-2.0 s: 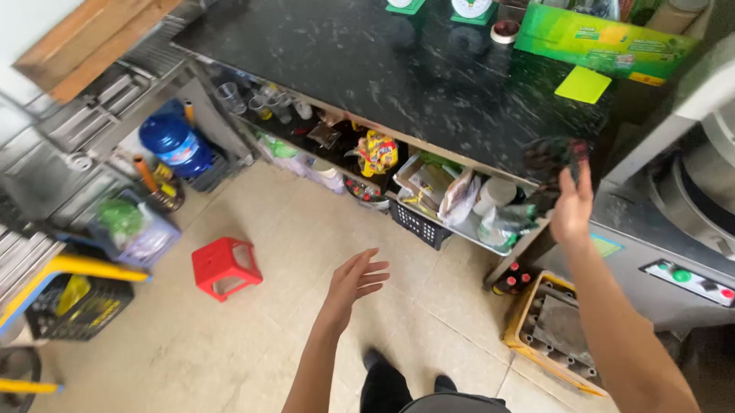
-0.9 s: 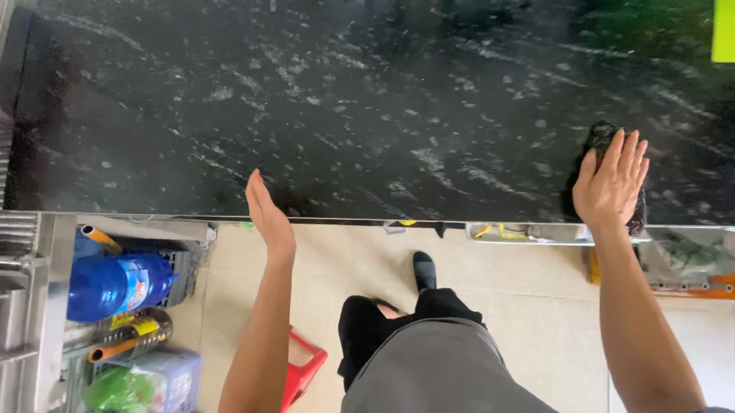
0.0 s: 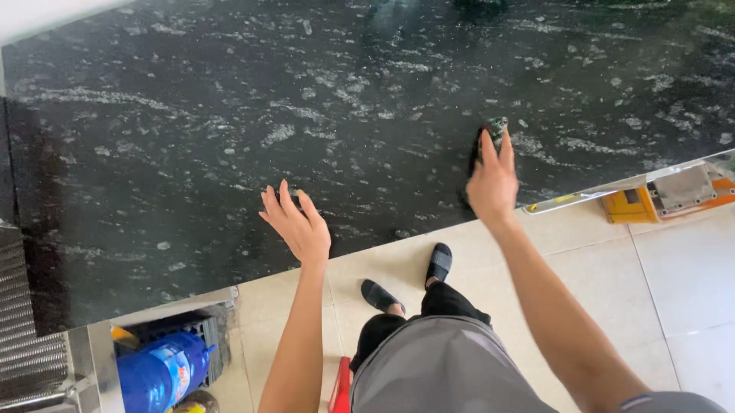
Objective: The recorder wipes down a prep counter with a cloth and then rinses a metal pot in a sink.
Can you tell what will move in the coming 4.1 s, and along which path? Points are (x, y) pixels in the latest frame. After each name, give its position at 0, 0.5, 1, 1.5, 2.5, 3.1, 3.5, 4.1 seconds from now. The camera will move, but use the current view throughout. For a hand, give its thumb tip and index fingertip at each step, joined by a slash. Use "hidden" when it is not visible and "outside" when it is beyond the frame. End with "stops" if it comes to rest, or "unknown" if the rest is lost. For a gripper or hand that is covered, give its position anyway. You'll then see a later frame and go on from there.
dark patterned cloth: (486, 155) (512, 140) (308, 157) (686, 128) (484, 34) outside (332, 52) (402, 15)
left hand: (302, 193)/(283, 181) (309, 190)/(286, 176) (293, 203)/(270, 185) (312, 191)/(287, 177) (310, 187)/(283, 172) (318, 183)/(287, 166) (315, 186)/(281, 167) (300, 191)/(270, 174)
right hand: (479, 157)/(494, 129) (501, 150)/(504, 124) (316, 162)/(306, 138) (682, 121)/(708, 96) (497, 25)/outside outside (343, 82)/(320, 58) (400, 18)/outside

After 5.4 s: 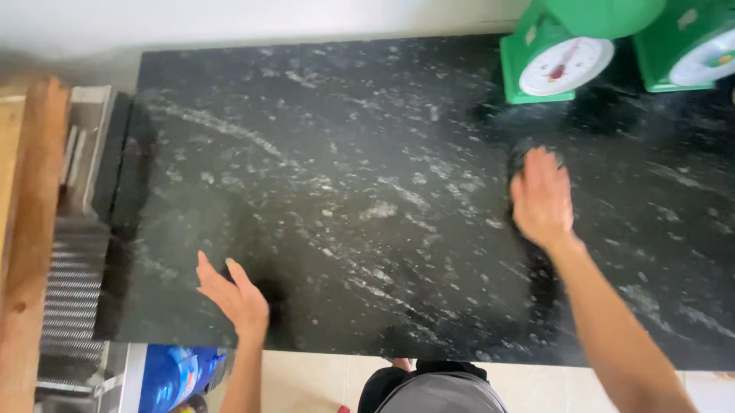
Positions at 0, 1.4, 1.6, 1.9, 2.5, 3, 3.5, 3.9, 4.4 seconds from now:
dark patterned cloth: (532, 170) (304, 194) (351, 126) (327, 47) (210, 233) (239, 58) (140, 143) (130, 256) (206, 174)
left hand: (234, 263)/(204, 253) (229, 263)/(199, 252) (228, 262)/(198, 251) (232, 257)/(199, 248) (222, 264)/(184, 258) stops
right hand: (511, 188)/(525, 157) (304, 215)/(287, 198) (351, 139)/(347, 121) (313, 55)/(319, 28) (227, 249)/(199, 239) (233, 67)/(234, 43) (135, 154)/(119, 130) (147, 266)/(119, 266) (215, 163)/(180, 152)

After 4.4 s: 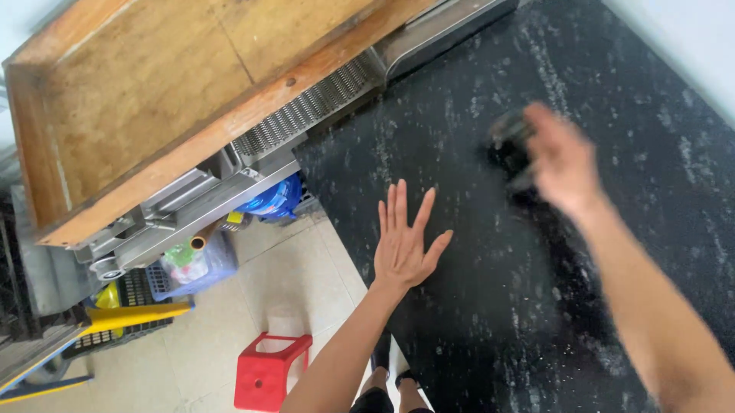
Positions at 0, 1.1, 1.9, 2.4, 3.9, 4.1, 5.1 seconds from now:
dark patterned cloth: (517, 147) (353, 273) outside outside (423, 227) (489, 278) (389, 232)
left hand: (448, 234)/(428, 189) (313, 319)/(292, 295) (391, 217)/(390, 191) (398, 220)/(402, 191) (373, 218)/(371, 179) (358, 212)/(357, 173) (360, 272)/(396, 290)
right hand: (537, 148)/(528, 109) (376, 283)/(352, 272) outside outside (422, 244)/(435, 219) (512, 288)/(532, 264) (398, 253)/(380, 229)

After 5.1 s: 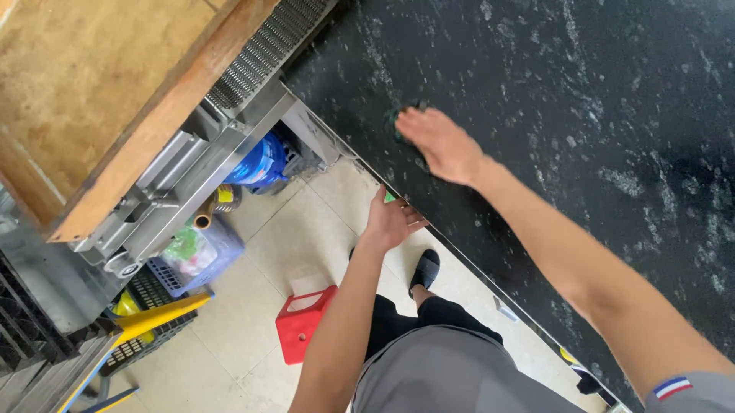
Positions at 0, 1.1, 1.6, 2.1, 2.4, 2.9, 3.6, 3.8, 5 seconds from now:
dark patterned cloth: (409, 124) (415, 102) (493, 244) (412, 192) (402, 237) outside outside outside outside
left hand: (384, 183)/(420, 192) (325, 149)/(358, 161) (353, 176)/(378, 190) (384, 178)/(403, 198) (380, 194)/(396, 202) outside outside outside outside
right hand: (421, 142)/(400, 123) (402, 104)/(396, 83) (510, 239)/(526, 215) (395, 197)/(400, 176) (419, 253)/(426, 225) outside outside outside outside

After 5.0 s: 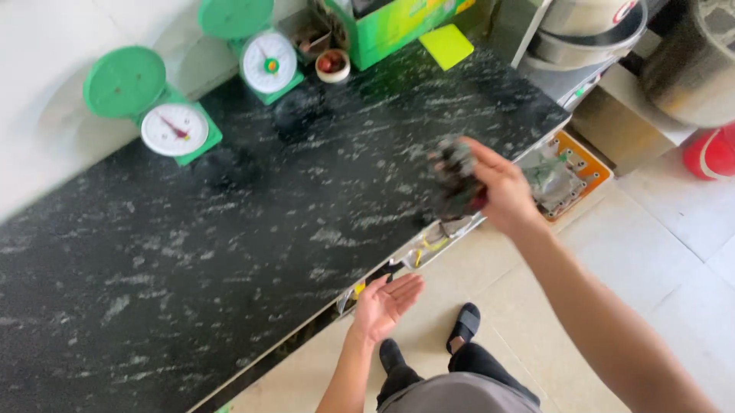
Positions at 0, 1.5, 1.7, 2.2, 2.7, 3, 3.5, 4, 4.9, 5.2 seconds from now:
dark patterned cloth: (457, 178) (410, 64) (410, 64) (410, 64) hidden hidden hidden hidden hidden hidden
left hand: (384, 275)/(413, 275) (431, 53)/(482, 49) (510, 46)/(561, 49) (650, 90)/(690, 103) outside outside outside outside unknown
right hand: (468, 169)/(453, 143) (563, 42)/(557, 36) (677, 82)/(672, 75) outside outside outside outside outside unknown

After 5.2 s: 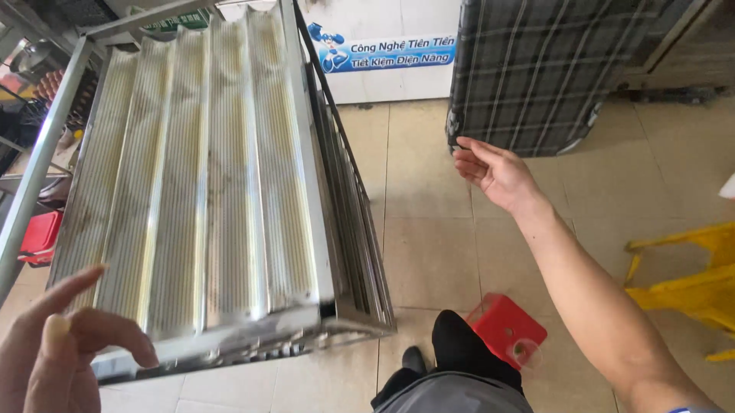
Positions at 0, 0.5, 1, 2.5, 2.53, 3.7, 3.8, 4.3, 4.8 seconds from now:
left hand: (59, 325)/(101, 286) (318, 68)/(301, 41) outside outside outside/(129, 1) outside outside outside outside
right hand: (476, 145)/(461, 141) (435, 8)/(425, 9) outside unknown

